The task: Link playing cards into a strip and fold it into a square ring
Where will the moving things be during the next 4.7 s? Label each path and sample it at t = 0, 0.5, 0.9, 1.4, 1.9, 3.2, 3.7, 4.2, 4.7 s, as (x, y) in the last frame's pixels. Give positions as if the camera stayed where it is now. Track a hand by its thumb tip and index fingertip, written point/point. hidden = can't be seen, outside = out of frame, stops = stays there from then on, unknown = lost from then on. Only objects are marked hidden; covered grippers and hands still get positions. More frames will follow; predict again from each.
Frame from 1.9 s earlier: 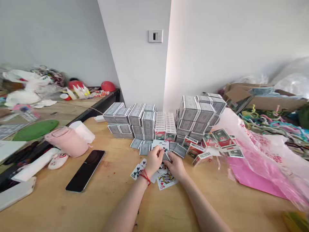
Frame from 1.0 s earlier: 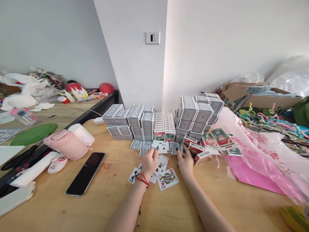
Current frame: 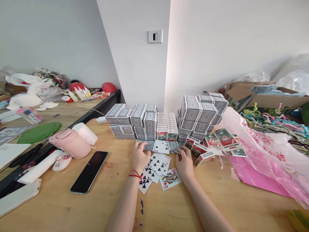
left hand: (147, 150)/(148, 145) (152, 149)/(150, 143) (144, 149)/(143, 141) (149, 149)/(149, 143) (151, 148)/(148, 142) (153, 149)/(154, 143) (162, 155)/(166, 150) stops
right hand: (179, 155)/(176, 149) (177, 155)/(173, 149) (176, 154)/(175, 147) (178, 153)/(174, 148) (183, 152)/(181, 146) (184, 160)/(176, 153) (184, 161)/(176, 150) (182, 159)/(171, 148) (185, 160)/(174, 149)

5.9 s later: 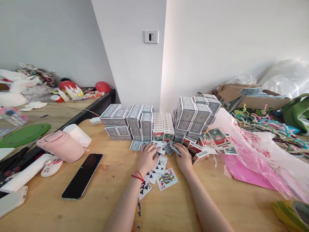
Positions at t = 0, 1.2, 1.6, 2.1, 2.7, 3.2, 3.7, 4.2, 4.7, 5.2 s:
eight of clubs card: (161, 164) (161, 164) (161, 164) (161, 164) (161, 164) (162, 165) (164, 160) (168, 152) (171, 154) (168, 155)
ten of clubs card: (145, 189) (145, 189) (145, 189) (145, 189) (145, 189) (145, 189) (145, 184) (150, 173) (140, 171) (140, 171)
nine of clubs card: (152, 177) (152, 177) (152, 177) (152, 177) (152, 177) (152, 177) (149, 172) (145, 162) (142, 159) (142, 159)
left hand: (158, 155)/(161, 150) (157, 154)/(161, 149) (157, 154)/(161, 149) (158, 154)/(161, 149) (160, 154)/(162, 148) (148, 146)/(150, 141) (140, 186)/(140, 169) (144, 160)/(144, 154) (157, 159)/(157, 159) (162, 161)/(162, 162)
right hand: (178, 151)/(173, 145) (172, 154)/(176, 147) (173, 152)/(176, 146) (173, 152)/(178, 144) (175, 152)/(172, 147) (160, 167)/(161, 155) (166, 159)/(168, 155) (173, 154)/(171, 155) (174, 159)/(171, 159) (170, 160)/(169, 159)

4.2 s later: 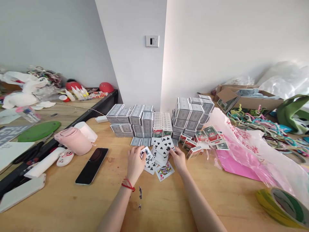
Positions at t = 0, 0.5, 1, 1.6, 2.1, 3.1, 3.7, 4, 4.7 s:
eight of clubs card: (165, 146) (168, 148) (166, 150) (165, 154) stops
ten of clubs card: (150, 164) (142, 161) stops
left hand: (145, 153)/(145, 148) (156, 153)/(156, 153) (160, 155)/(161, 155) (159, 154)/(160, 158) (160, 155)/(161, 156) (159, 154)/(159, 159) (159, 154)/(159, 159) (158, 153)/(160, 156) (163, 155)/(164, 154)
right hand: (170, 149)/(168, 150) (171, 153)/(169, 154) (168, 154)/(167, 153) stops

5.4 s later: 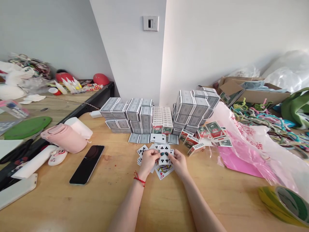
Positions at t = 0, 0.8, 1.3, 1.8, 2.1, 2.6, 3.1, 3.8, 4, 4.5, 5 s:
eight of clubs card: (165, 154) (163, 154) (162, 151) (166, 156) (166, 156) (159, 152) (162, 152) (161, 153) (158, 152) (157, 151) (161, 153)
left hand: (163, 153)/(159, 158) (159, 150)/(159, 160) (160, 151)/(160, 157) (165, 154)/(167, 156) (163, 155)/(165, 157) (155, 151)/(157, 155) (156, 150)/(157, 155) (158, 151)/(159, 156) (164, 154)/(164, 152) (163, 151)/(163, 151) (157, 149)/(159, 148)
right hand: (168, 154)/(169, 155) (167, 153)/(165, 155) (167, 153)/(163, 150) (169, 151)/(167, 154) (171, 150)/(169, 157) (164, 155)/(164, 156) (168, 154)/(164, 156) (163, 154)/(166, 159) (162, 156)/(162, 156) (160, 157)/(161, 159) (165, 154)/(166, 157)

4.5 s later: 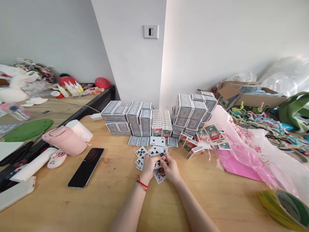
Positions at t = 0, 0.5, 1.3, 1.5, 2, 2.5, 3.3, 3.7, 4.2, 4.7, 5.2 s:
eight of clubs card: (157, 153) (160, 156) (161, 158) (161, 158) (161, 158) (162, 160) (161, 163) (161, 161) (160, 160) (161, 155) (164, 156)
left hand: (163, 154)/(163, 153) (156, 152)/(159, 151) (157, 154)/(158, 147) (156, 154)/(158, 147) (157, 154)/(158, 149) (157, 155)/(159, 153) (158, 156)/(161, 155) (162, 155)/(161, 154) (159, 154)/(159, 158) (163, 155)/(161, 155) (164, 158)/(163, 159)
right hand: (159, 159)/(161, 162) (164, 156)/(165, 160) (166, 155)/(165, 150) (166, 155)/(166, 147) (166, 155)/(165, 152) (166, 155)/(166, 153) (166, 156)/(166, 157) (165, 156)/(165, 158) (162, 159)/(164, 161) (171, 153)/(170, 154) (171, 153)/(168, 150)

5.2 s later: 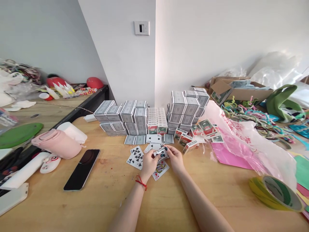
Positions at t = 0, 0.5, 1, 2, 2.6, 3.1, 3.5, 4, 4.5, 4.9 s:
eight of clubs card: (161, 153) (156, 153) (159, 159) (157, 155) (157, 155) (157, 157) stops
left hand: (160, 155)/(160, 156) (151, 150)/(153, 148) (158, 152)/(160, 151) (152, 152)/(154, 155) (152, 152)/(155, 151) (152, 152)/(155, 153) (156, 150)/(156, 156) (157, 152)/(156, 158) (157, 153)/(156, 159) (159, 154)/(156, 158)
right hand: (167, 149)/(164, 147) (161, 154)/(161, 153) (161, 156)/(164, 160) (162, 153)/(159, 154) (162, 154)/(159, 149) (162, 155)/(161, 154) (163, 154)/(163, 154) (164, 151)/(163, 155) (162, 155)/(163, 159) (161, 155)/(161, 159)

